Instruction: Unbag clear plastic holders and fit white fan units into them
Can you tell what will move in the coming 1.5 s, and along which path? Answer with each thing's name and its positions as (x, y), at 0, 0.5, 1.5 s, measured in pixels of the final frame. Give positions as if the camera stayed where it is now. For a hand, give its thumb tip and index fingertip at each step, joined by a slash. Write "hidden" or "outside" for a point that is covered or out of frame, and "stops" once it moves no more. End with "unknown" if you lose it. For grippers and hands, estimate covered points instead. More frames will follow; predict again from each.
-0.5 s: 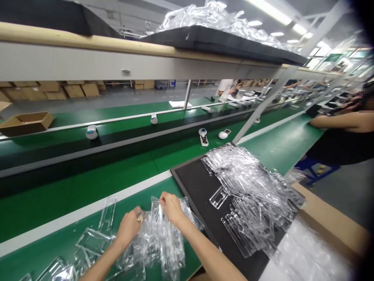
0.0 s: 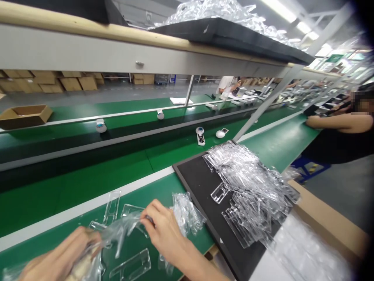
clear plastic bag: (187, 212) (187, 212) (183, 232)
right hand: (147, 219)/(144, 227) (167, 221)/(164, 211) (182, 202)/(176, 206)

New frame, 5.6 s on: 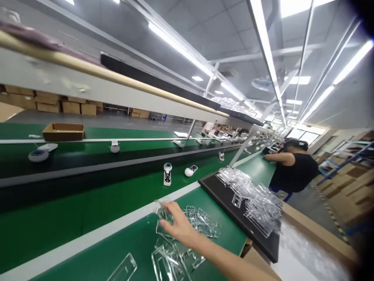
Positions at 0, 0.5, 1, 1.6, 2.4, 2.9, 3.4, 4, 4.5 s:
white fan unit: (168, 173) (167, 170) (165, 188) (182, 201) (187, 212) (142, 193) (114, 189) stops
white fan unit: (191, 170) (191, 170) (191, 170) (191, 170) (191, 170) (191, 170) (163, 178) (175, 183) (182, 189)
clear plastic holder: (164, 212) (164, 174) (171, 200) (190, 209) (195, 209) (152, 198) (120, 194) stops
clear plastic holder: hidden hidden hidden (172, 204) (172, 204) (175, 207) (170, 198) (176, 192) (189, 196)
right hand: (162, 220)/(160, 206) (157, 177)/(160, 174) (168, 212)/(155, 193) (176, 223)/(169, 202) (187, 200)/(179, 214) (174, 205)/(167, 204) (176, 201)/(167, 197) (175, 198)/(171, 182) (183, 205)/(179, 186)

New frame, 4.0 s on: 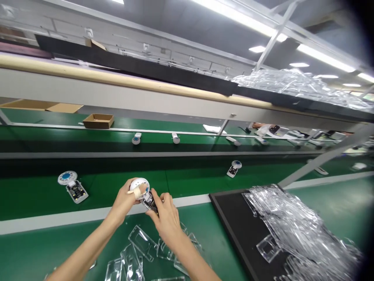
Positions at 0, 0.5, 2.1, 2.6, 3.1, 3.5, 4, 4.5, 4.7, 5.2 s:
white fan unit: (144, 195) (130, 212) hidden hidden hidden (101, 184) stops
white fan unit: (234, 168) (234, 168) (234, 168) (245, 175) (260, 187) (233, 195) (186, 202) (172, 199) (163, 179) (130, 179)
clear plastic holder: (150, 205) (148, 221) hidden hidden hidden (101, 193) stops
clear plastic holder: hidden hidden hidden hidden (319, 215) (260, 210) (239, 229) (224, 203) (188, 188) (119, 195)
bunch of clear plastic holders: hidden hidden hidden hidden hidden hidden hidden hidden (192, 255) (183, 251)
left hand: (147, 183)/(142, 181) (145, 205)/(144, 198) (211, 173)/(198, 167) unknown
right hand: (149, 211)/(152, 190) (143, 228)/(144, 201) unknown

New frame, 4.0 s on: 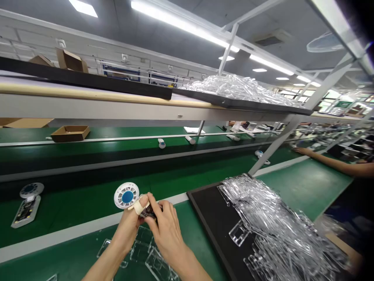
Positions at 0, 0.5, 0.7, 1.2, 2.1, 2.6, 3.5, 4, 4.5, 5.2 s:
white fan unit: (135, 201) (132, 201) (134, 185) (101, 190) (101, 190) (101, 190) (101, 190) hidden hidden hidden
clear plastic holder: (148, 211) (156, 193) (149, 188) (73, 206) (73, 206) (73, 206) (73, 206) hidden hidden hidden
bunch of clear plastic holders: hidden hidden outside outside outside outside (108, 277) (113, 276) (148, 231) (201, 210)
bunch of clear plastic holders: hidden hidden (162, 255) (157, 255) (148, 259) (149, 262) (145, 251) (154, 246) (192, 235) (247, 190)
left hand: (147, 197)/(150, 195) (144, 196)/(142, 195) (139, 181)/(137, 184) (53, 269)/(49, 259) outside outside outside outside/(118, 255) (163, 215)/(158, 215) (214, 198)/(202, 197)
right hand: (153, 212)/(152, 193) (160, 190)/(153, 202) (170, 207)/(167, 212) (181, 262)/(180, 247) (118, 262)/(119, 241) outside/(126, 269) (149, 277)/(150, 245) (156, 266)/(156, 236) (187, 229)/(186, 221) (245, 199)/(241, 192)

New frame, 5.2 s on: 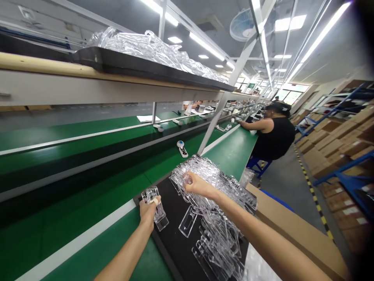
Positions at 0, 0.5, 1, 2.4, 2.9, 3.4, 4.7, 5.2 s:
white fan unit: (182, 148) (182, 148) (182, 148) hidden hidden outside hidden hidden
bunch of clear plastic holders: (155, 207) (153, 203) (156, 204) (163, 192) (163, 192) (163, 192) (163, 192) hidden
bunch of clear plastic holders: (182, 182) (189, 189) (179, 200) hidden hidden hidden hidden hidden
right hand: (186, 188)/(183, 180) (188, 190)/(187, 188) (169, 186)/(165, 194) unknown

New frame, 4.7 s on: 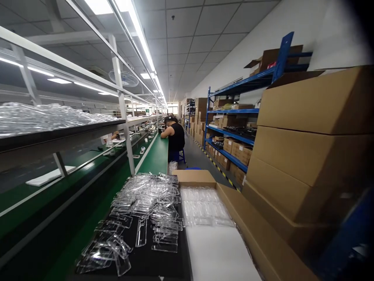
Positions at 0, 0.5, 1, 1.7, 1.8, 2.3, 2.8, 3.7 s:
bunch of bagged clear holders: (207, 221) (207, 221) (207, 221) (209, 226) (204, 223) (203, 228) (212, 206) (205, 206)

